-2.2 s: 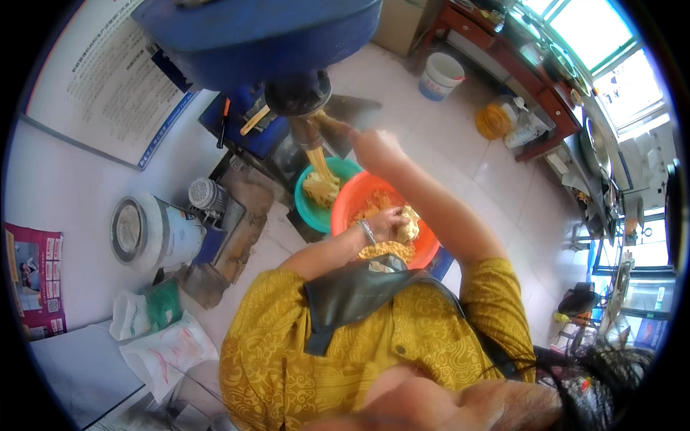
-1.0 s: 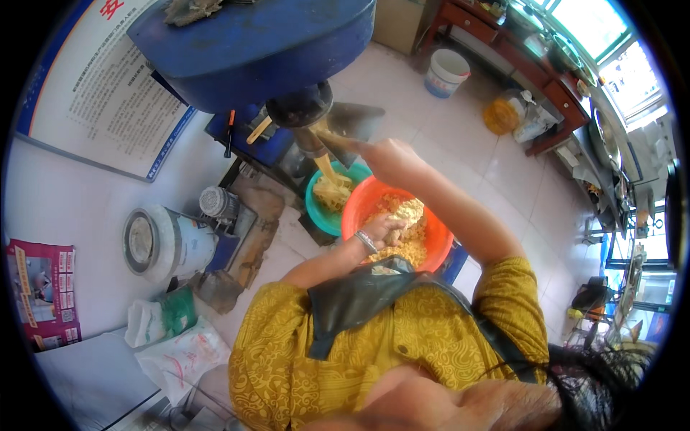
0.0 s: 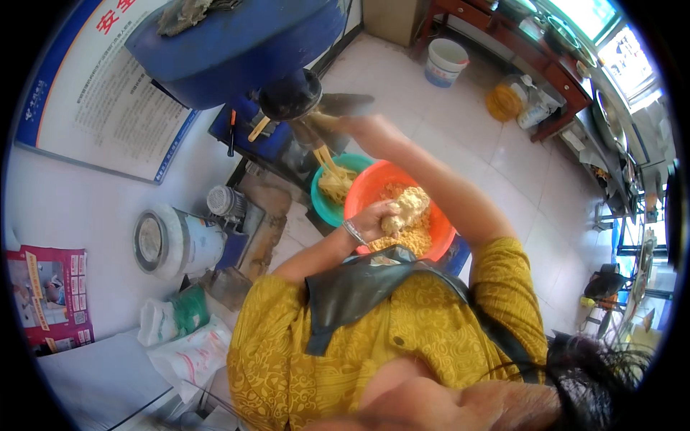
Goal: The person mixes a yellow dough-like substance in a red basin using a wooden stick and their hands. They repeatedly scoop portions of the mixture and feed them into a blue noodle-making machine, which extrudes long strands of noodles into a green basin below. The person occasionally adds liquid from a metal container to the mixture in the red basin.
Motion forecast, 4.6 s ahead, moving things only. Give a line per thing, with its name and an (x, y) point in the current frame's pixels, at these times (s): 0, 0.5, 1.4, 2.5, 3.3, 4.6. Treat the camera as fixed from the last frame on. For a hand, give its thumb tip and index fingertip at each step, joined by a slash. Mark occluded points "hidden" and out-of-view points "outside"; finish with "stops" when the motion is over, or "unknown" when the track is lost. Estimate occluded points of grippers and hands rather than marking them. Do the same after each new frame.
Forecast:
wooden stick: (336, 124) (336, 126) (378, 97) (358, 107) (355, 110) (347, 110)
lump of yellow dough: (405, 209) (393, 215) (326, 110) (323, 119) stops
left hand: (396, 210)/(405, 204) (380, 205)/(392, 209) (342, 119)/(317, 113) (366, 159)/(337, 130) (358, 152)/(334, 124) (367, 148)/(344, 124)
right hand: (357, 134)/(338, 118) (359, 139)/(343, 125) (405, 110)/(390, 98) (380, 116)/(363, 105) (388, 117)/(368, 106) (373, 116)/(353, 106)

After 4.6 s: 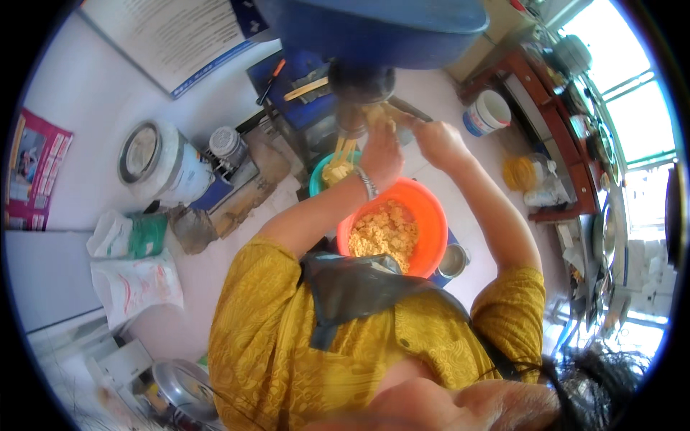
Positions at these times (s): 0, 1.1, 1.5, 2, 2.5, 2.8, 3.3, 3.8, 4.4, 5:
wooden stick: (403, 119) (406, 127) (406, 126) (404, 121) (407, 120) (397, 115) (406, 138) (401, 127) (416, 121) (427, 120)
left hand: (400, 161)/(392, 129) (394, 165)/(386, 133) (397, 159)/(391, 125) (395, 158)/(386, 123) (390, 158)/(383, 124) (390, 157)/(383, 122) (386, 167)/(378, 131) (395, 164)/(381, 128) (400, 159)/(384, 121) (411, 155)/(387, 125)
right hand: (424, 136)/(410, 118) (431, 154)/(414, 125) (426, 153)/(412, 121) (420, 146)/(406, 121) (419, 138)/(404, 114) (411, 131)/(394, 111) (432, 167)/(419, 142) (419, 154)/(409, 130) (430, 142)/(414, 117) (444, 141)/(428, 118)

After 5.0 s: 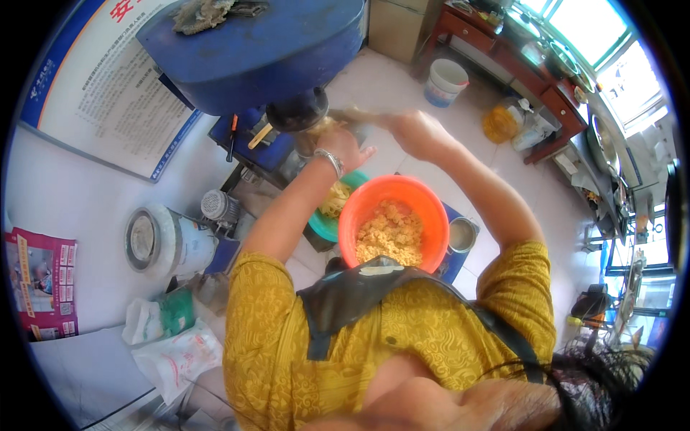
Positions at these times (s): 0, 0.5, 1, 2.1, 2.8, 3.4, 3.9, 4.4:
wooden stick: (372, 119) (353, 138) (373, 134) (356, 131) (349, 136) (344, 128) (352, 144) (347, 133)
left hand: (374, 156)/(343, 137) (357, 162)/(331, 134) (349, 162)/(321, 133) (352, 163)/(321, 132) (356, 165)/(328, 132) (357, 165)/(330, 136) (344, 212)/(339, 213) (356, 229)/(349, 227)
right hand: (395, 130)/(372, 116) (373, 159)/(358, 137) (389, 157)/(376, 137) (371, 151)/(357, 130) (368, 151)/(354, 132) (365, 145)/(349, 130) (372, 165)/(357, 140) (373, 159)/(362, 144)

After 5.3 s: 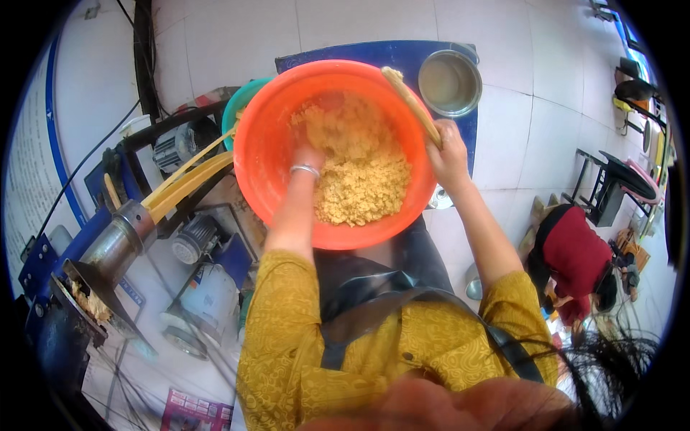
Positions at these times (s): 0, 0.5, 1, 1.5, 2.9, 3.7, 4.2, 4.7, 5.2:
wooden stick: (415, 108) (408, 111) (404, 108) (404, 113) (388, 100) (386, 101) (375, 104) (374, 99) (376, 94)
lump of yellow dough: hidden hidden hidden hidden hidden (343, 123) (343, 137) (306, 163) (307, 176)
left hand: (320, 146)/(301, 131) (326, 106)/(292, 104) (365, 116)/(345, 100) (367, 123)/(365, 96) (331, 113)/(325, 105) (341, 125)/(328, 105) (337, 162)/(321, 132) (309, 164)/(313, 149) (306, 176)/(319, 159)
right hand: (428, 139)/(432, 126) (423, 140)/(425, 125) (421, 139)/(424, 123) (420, 143)/(424, 124) (409, 127)/(410, 115) (408, 127)/(408, 114) (402, 128)/(401, 112) (401, 125)/(399, 106) (401, 121)/(399, 104)

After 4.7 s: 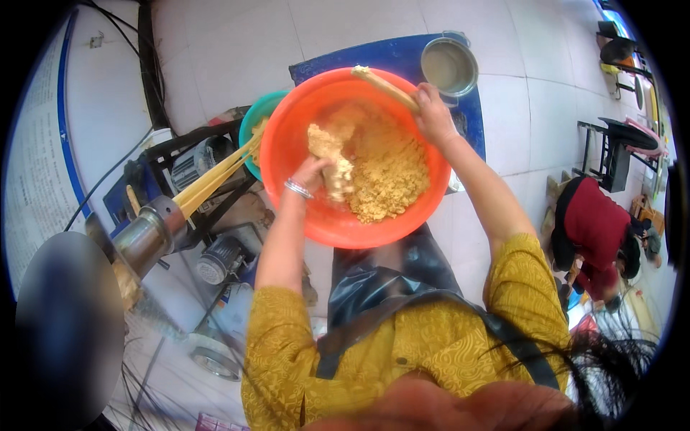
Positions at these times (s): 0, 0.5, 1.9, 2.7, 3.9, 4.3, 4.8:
wooden stick: (388, 89) (389, 86) (153, 271) (147, 260) (143, 284) (144, 271) (133, 266)
lump of yellow dough: (331, 161) (335, 169) (374, 168) (372, 174) (364, 189) (340, 195) (355, 181)
left hand: (335, 160)/(336, 148) (335, 168)/(344, 153) (357, 156)/(357, 140) (320, 160)/(349, 141) (322, 184)/(341, 151) (288, 199)/(340, 162) (348, 189)/(356, 160)
right hand: (416, 110)/(412, 92) (415, 108)/(410, 92) (199, 264)/(144, 259) (180, 251)/(142, 247) (175, 276)/(137, 272) (169, 264)/(139, 261) (153, 255)/(127, 256)

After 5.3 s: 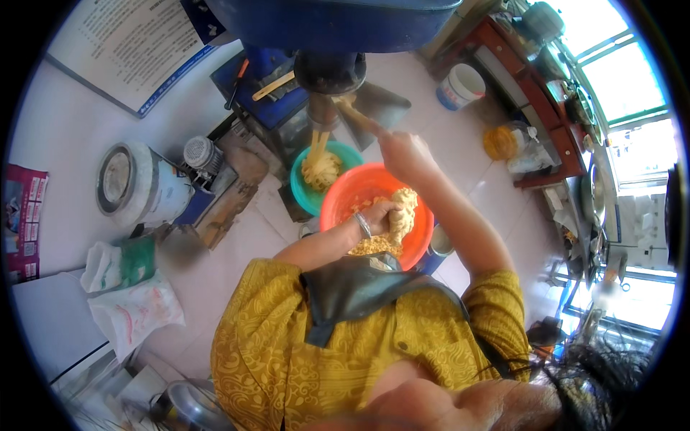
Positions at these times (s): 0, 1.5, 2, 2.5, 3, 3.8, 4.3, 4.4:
wooden stick: (364, 122) (363, 117) (366, 112) (365, 110) (445, 104) (404, 112) (391, 106) (387, 106)
lump of yellow dough: (402, 214) (393, 221) (393, 220) (396, 225) (366, 126) (362, 93) (364, 102) (361, 102)
left hand: (402, 207)/(410, 205) (396, 223)/(395, 213) (387, 225)/(392, 211) (387, 217)/(399, 212) (356, 125)/(363, 109) (375, 110)/(367, 95) (381, 126)/(364, 95) (378, 132)/(363, 99)
right hand: (390, 147)/(373, 119) (386, 143)/(373, 117) (387, 139)/(376, 115) (384, 135)/(372, 110) (463, 130)/(454, 109) (425, 132)/(409, 119) (414, 129)/(394, 110) (412, 130)/(392, 110)

